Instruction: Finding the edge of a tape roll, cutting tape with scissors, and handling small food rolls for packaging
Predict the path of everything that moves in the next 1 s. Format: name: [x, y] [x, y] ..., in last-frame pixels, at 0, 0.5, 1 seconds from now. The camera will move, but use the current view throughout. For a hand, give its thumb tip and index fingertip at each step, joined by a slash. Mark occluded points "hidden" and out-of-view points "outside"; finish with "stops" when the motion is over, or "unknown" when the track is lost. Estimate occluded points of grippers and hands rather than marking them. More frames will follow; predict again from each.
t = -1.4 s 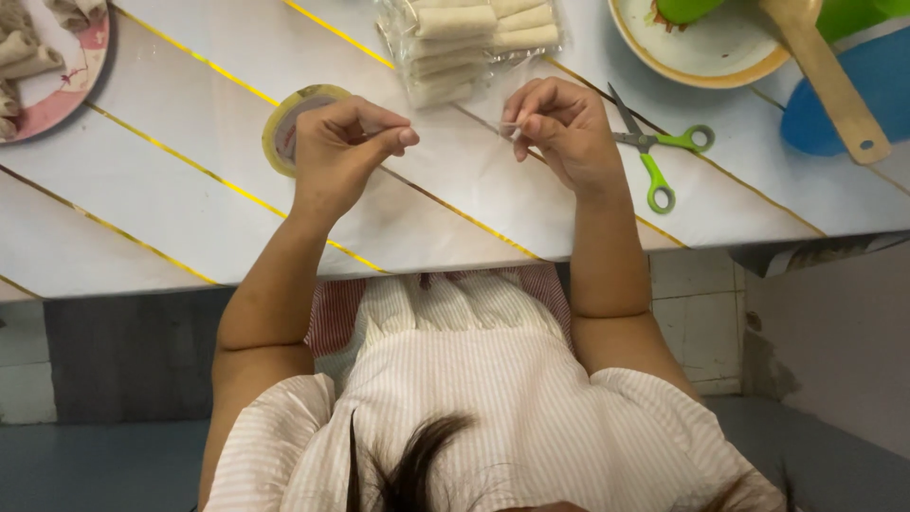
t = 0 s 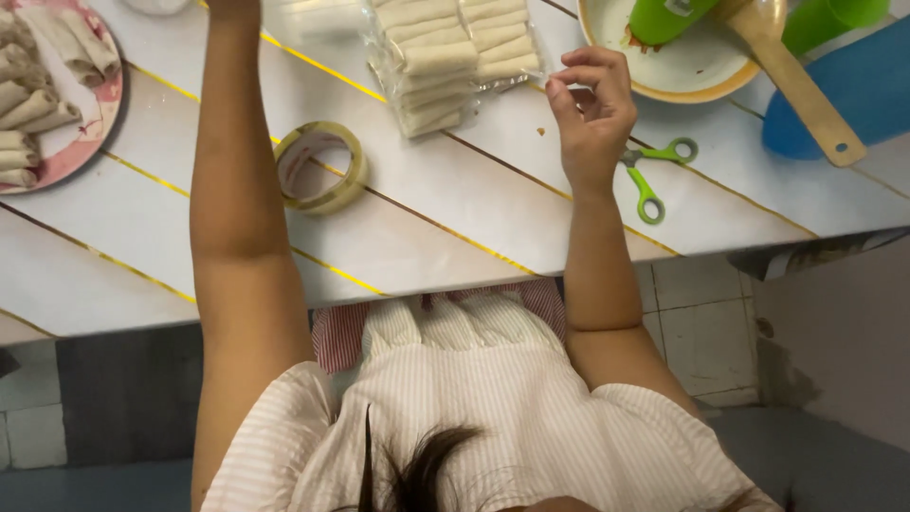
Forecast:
strip of clear tape: [537, 80] [519, 78] [518, 78]
right hand: [555, 79]/[556, 82] [538, 84]/[535, 85] [535, 81]/[532, 82]

